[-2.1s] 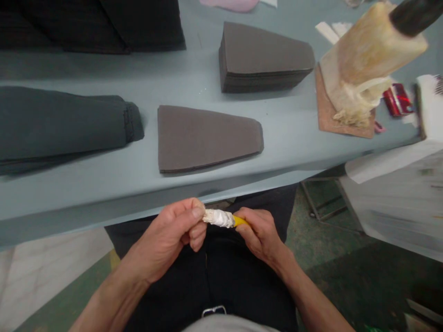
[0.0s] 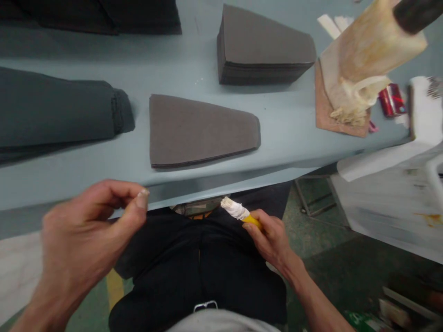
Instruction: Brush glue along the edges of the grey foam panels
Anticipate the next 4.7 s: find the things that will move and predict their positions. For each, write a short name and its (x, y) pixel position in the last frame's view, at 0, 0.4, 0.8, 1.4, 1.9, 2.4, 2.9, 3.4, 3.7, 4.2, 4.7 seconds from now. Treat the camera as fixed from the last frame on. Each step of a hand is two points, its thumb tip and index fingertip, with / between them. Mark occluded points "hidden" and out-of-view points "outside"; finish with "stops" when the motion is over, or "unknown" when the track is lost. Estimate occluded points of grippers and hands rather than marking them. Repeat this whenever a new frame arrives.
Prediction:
yellow-handled glue brush with white wrapping: (246, 217) (239, 221) (236, 221) (233, 221) (235, 220) (234, 221) (231, 222) (239, 224) (239, 227) (238, 224) (234, 224)
right hand: (244, 221)/(244, 226) (236, 224)/(238, 233) (234, 225)/(236, 231) (234, 226)/(237, 231) (235, 227)/(234, 225) (234, 227)/(234, 225) (235, 228)/(232, 225) (240, 226)/(236, 230) (241, 228)/(237, 237) (241, 228)/(237, 232) (237, 227)/(235, 229)

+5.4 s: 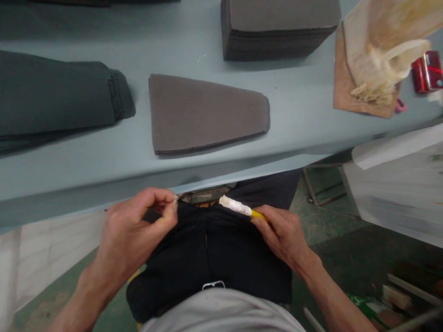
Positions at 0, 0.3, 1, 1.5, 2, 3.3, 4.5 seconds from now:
yellow-handled glue brush with white wrapping: (249, 212) (241, 214) (237, 211) (239, 218) (243, 222) (234, 222) (231, 224)
left hand: (174, 203)/(177, 205) (199, 212)/(203, 215) (200, 210)/(204, 216) (171, 202)/(174, 205) (199, 213)/(203, 220) (198, 212)/(205, 216) (182, 208)/(185, 215)
right hand: (251, 217)/(251, 221) (250, 218)/(246, 220) (244, 217)/(245, 216) (248, 223)/(248, 227) (245, 222)/(239, 240) (240, 221)/(234, 240) (243, 225)/(245, 243)

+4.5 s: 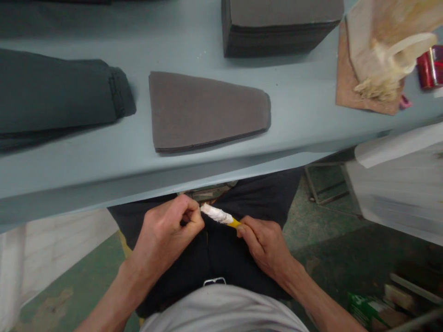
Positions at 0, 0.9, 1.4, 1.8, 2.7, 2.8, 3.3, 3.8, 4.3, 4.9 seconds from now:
yellow-handled glue brush with white wrapping: (231, 221) (243, 217) (239, 217) (236, 218) (231, 221) (239, 223) (245, 225) (242, 223) (239, 222) (237, 222)
left hand: (182, 205)/(185, 211) (204, 205)/(207, 208) (205, 207)/(212, 208) (204, 209)/(209, 214) (188, 206)/(193, 215) (172, 199)/(176, 203) (205, 209)/(206, 212) (211, 210)/(216, 209) (207, 211)/(214, 213) (204, 210)/(210, 220)
right hand: (243, 222)/(245, 240) (239, 225)/(245, 237) (236, 225)/(244, 234) (233, 225)/(238, 232) (231, 230)/(243, 241) (237, 231)/(250, 245) (243, 229)/(237, 247) (242, 227)/(236, 243) (238, 227)/(240, 242) (236, 227)/(241, 241)

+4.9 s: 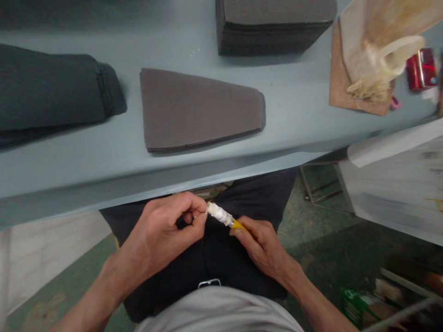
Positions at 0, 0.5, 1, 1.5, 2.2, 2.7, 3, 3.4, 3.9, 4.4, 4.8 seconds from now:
yellow-handled glue brush with white wrapping: (232, 222) (240, 215) (235, 215) (233, 216) (225, 219) (236, 226) (234, 227) (234, 226) (232, 224) stops
left hand: (198, 212)/(203, 221) (202, 212)/(204, 219) (212, 210)/(211, 214) (209, 207)/(207, 216) (195, 207)/(197, 216) (189, 204)/(189, 210) (194, 211)/(195, 214) (201, 213)/(205, 212) (202, 212)/(209, 211) (200, 211)/(207, 214) (198, 211)/(204, 219)
right hand: (231, 228)/(236, 242) (239, 222)/(240, 235) (234, 223)/(240, 236) (232, 223)/(237, 233) (228, 228)/(240, 243) (241, 230)/(232, 252) (240, 231)/(227, 251) (240, 229)/(228, 247) (238, 228)/(227, 247) (236, 225)/(224, 244) (231, 228)/(226, 243)

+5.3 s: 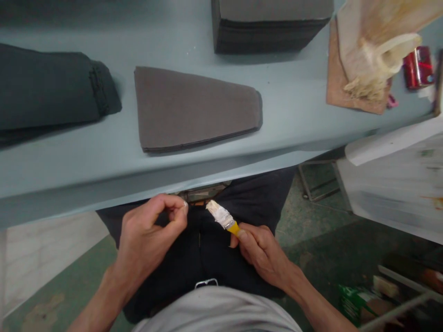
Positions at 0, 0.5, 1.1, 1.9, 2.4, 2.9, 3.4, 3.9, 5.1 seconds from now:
yellow-handled glue brush with white wrapping: (232, 226) (235, 234) (239, 230) (240, 225) (228, 222) (242, 205) (241, 192) (251, 175) (232, 182)
left hand: (176, 204)/(179, 209) (192, 214)/(197, 216) (205, 221)/(212, 224) (155, 215)/(152, 237) (135, 222)/(166, 238) (151, 221)/(207, 208) (179, 209)/(207, 193) (190, 191)/(208, 189) (204, 201)/(201, 205)
right hand: (236, 229)/(231, 251) (236, 237)/(234, 258) (223, 240)/(243, 247) (229, 231)/(242, 245) (214, 237)/(221, 246) (209, 221)/(223, 209) (219, 200)/(221, 205) (230, 182)/(230, 197) (203, 193)/(208, 213)

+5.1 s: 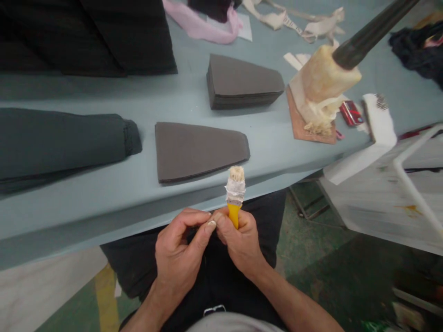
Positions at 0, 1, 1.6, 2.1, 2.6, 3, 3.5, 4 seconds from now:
yellow-handled glue brush with white wrapping: (234, 204) (236, 235) (222, 203) (225, 189) (228, 206) (256, 203) (237, 209) (236, 218)
left hand: (213, 221)/(211, 225) (79, 240)/(130, 309) (208, 206)/(193, 253) (219, 210)/(187, 233) (230, 216)/(194, 233) (221, 213)/(209, 233) (179, 225)/(207, 236) (155, 227)/(201, 238)
right hand: (213, 214)/(215, 233) (209, 236)/(212, 240) (203, 212)/(208, 227) (209, 216)/(218, 218) (216, 219)/(229, 227) (240, 217)/(243, 238) (212, 236)/(230, 242) (212, 238)/(225, 247)

